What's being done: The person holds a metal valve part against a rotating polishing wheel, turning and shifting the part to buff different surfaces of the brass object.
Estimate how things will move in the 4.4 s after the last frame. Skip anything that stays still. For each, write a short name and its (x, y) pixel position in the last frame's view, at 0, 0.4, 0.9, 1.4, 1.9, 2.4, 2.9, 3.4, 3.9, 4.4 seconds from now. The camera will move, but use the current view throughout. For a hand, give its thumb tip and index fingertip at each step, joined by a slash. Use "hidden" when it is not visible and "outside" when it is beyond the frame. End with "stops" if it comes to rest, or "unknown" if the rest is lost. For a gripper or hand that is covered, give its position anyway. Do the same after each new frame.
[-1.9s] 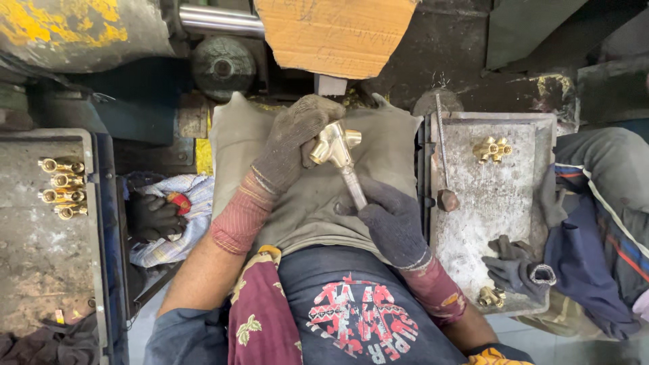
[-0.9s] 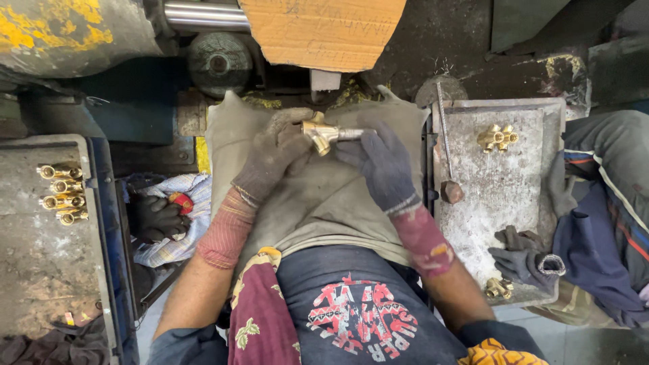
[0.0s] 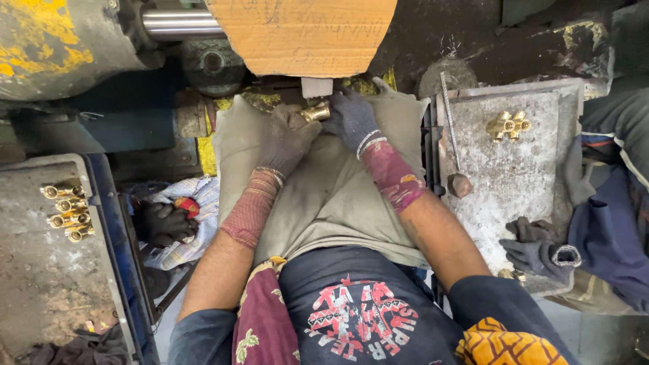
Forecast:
brass valve body with steel stem: (315, 113) (314, 112) (314, 111) (315, 111) (315, 112) (315, 150) (321, 172) (324, 162) (316, 121) (319, 114)
left hand: (317, 126)/(297, 114) (315, 124)/(297, 111) (315, 124)/(298, 112) (316, 125)/(299, 114) (317, 122)/(298, 107) (294, 176)/(285, 135) (288, 183)/(295, 147) (294, 174)/(296, 140) (299, 121)/(298, 111) (303, 111)/(300, 112)
right hand: (321, 125)/(328, 99) (318, 126)/(324, 95) (320, 124)/(324, 95) (323, 124)/(324, 93) (321, 123)/(328, 100) (356, 155)/(346, 141) (367, 185)/(378, 167) (370, 169)/(372, 148) (340, 107)/(334, 96) (326, 126)/(328, 102)

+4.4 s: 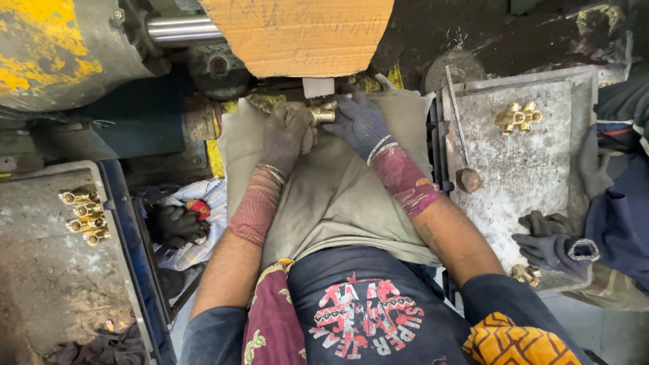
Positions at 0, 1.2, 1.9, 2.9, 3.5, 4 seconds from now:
brass valve body with steel stem: (322, 114) (340, 168) (356, 165) (334, 143) (322, 116) (321, 113)
left hand: (306, 111)/(303, 113) (317, 169)/(330, 154) (334, 189)/(342, 166) (285, 119)/(297, 121) (285, 102)/(296, 109) (288, 97)/(292, 124)
right hand: (330, 126)/(331, 102) (363, 138)/(369, 92) (345, 200)/(382, 144) (341, 164)/(348, 113) (328, 121)/(325, 105) (327, 116)/(321, 106)

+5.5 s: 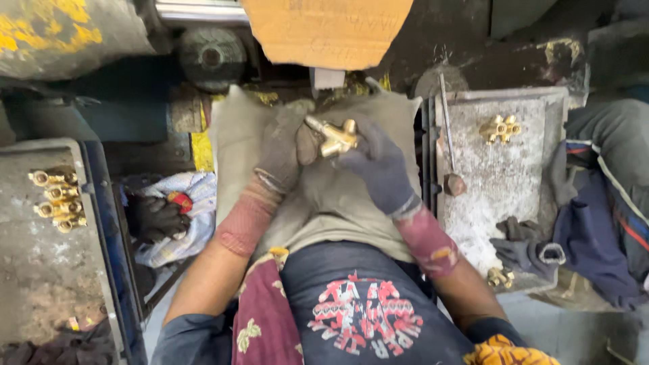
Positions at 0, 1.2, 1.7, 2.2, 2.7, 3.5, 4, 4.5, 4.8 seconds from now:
brass valve body with steel stem: (335, 136) (358, 160) (357, 160) (338, 128) (326, 103) (323, 102) (321, 104) (316, 101) (317, 100)
left hand: (296, 112)/(309, 112) (354, 105)/(366, 89) (348, 106)/(360, 90) (298, 105)/(305, 107) (287, 84)/(295, 86) (287, 85)/(297, 100) (287, 85)/(299, 98) (286, 83)/(291, 106) (289, 85)/(294, 100)
right hand: (342, 162)/(346, 119) (342, 193)/(383, 135) (343, 199)/(375, 134) (344, 153)/(353, 101) (339, 121)/(342, 87) (337, 99)/(327, 100) (329, 110)/(332, 86) (324, 105)/(325, 109) (326, 101)/(324, 103)

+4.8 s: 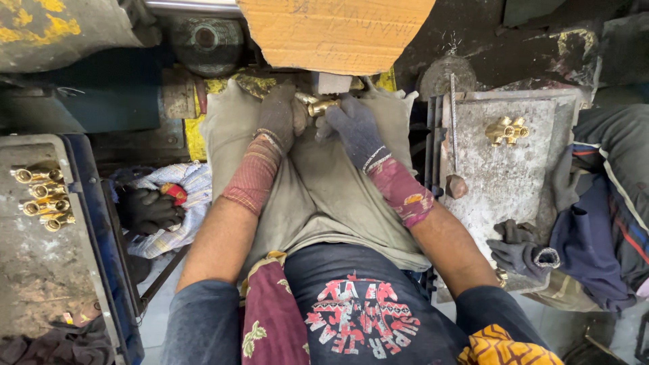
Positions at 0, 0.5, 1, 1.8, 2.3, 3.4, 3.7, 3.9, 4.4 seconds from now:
brass valve body with steel stem: (319, 105) (324, 108) (322, 106) (320, 160) (351, 183) (369, 179) stops
left hand: (290, 86)/(295, 103) (296, 84)/(304, 107) (295, 84)/(300, 93) (280, 110)/(301, 109) (336, 111)/(362, 113) (371, 119)/(391, 111) (366, 105)/(387, 106) (367, 115)/(386, 108) (360, 115)/(376, 115)
right hand: (330, 109)/(327, 110) (339, 111)/(334, 115) (330, 112)/(332, 117) (321, 192)/(342, 144) (334, 207)/(380, 160) (347, 200)/(394, 162) (349, 201)/(396, 163) (349, 201)/(398, 165) (350, 203)/(398, 157)

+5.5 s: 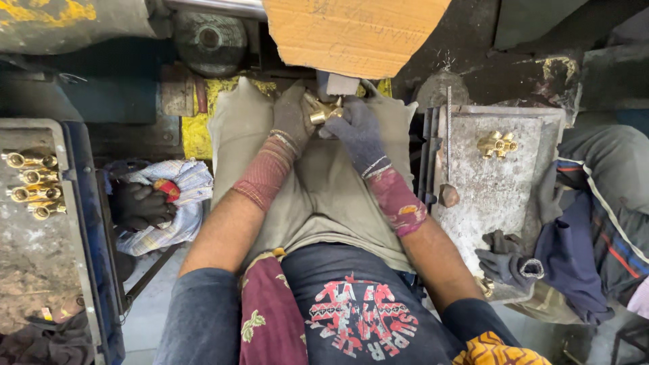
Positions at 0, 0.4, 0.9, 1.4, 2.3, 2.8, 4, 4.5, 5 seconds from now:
brass valve body with steel stem: (324, 112) (323, 113) (324, 112) (314, 134) (374, 190) (377, 191) (377, 200) (375, 189) (361, 207)
left hand: (302, 83)/(310, 85) (303, 84)/(309, 86) (309, 83)/(312, 86) (308, 123)/(305, 109) (380, 124)/(396, 125) (380, 124)/(395, 124) (329, 178)/(335, 166) (325, 152)/(341, 151) (380, 161)/(385, 158)
right hand: (330, 118)/(333, 112) (330, 117)/(332, 110) (330, 115)/(333, 111) (318, 152)/(327, 136) (356, 223)/(391, 164) (357, 222)/(401, 165) (414, 198)/(383, 175) (413, 190)/(363, 204) (347, 235)/(351, 242)

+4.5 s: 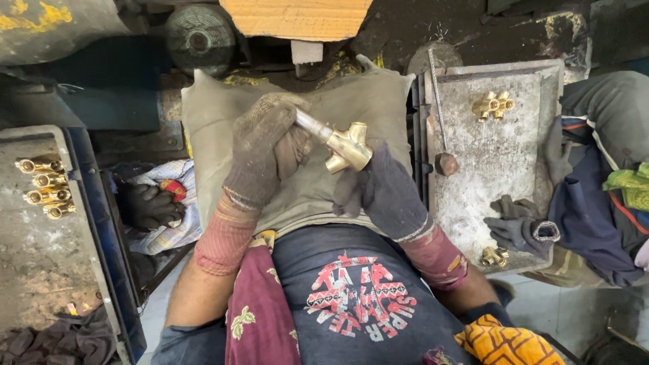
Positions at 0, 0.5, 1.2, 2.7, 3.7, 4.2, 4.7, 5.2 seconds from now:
brass valve body with steel stem: (344, 145) (334, 166) (338, 160) (349, 154) (311, 85) (310, 87) (308, 87) (337, 127)
left hand: (286, 111)/(303, 110) (338, 112)/(344, 108) (330, 85)/(347, 103) (313, 123)/(318, 105) (276, 83)/(279, 79) (276, 78)/(280, 76) (274, 73)/(280, 76) (327, 155)/(316, 129)
right hand: (385, 144)/(339, 166) (328, 199)/(335, 208) (334, 196)/(342, 197) (386, 151)/(349, 173) (334, 84)/(322, 75) (323, 105)/(324, 85) (328, 87)/(323, 97) (339, 139)/(331, 129)

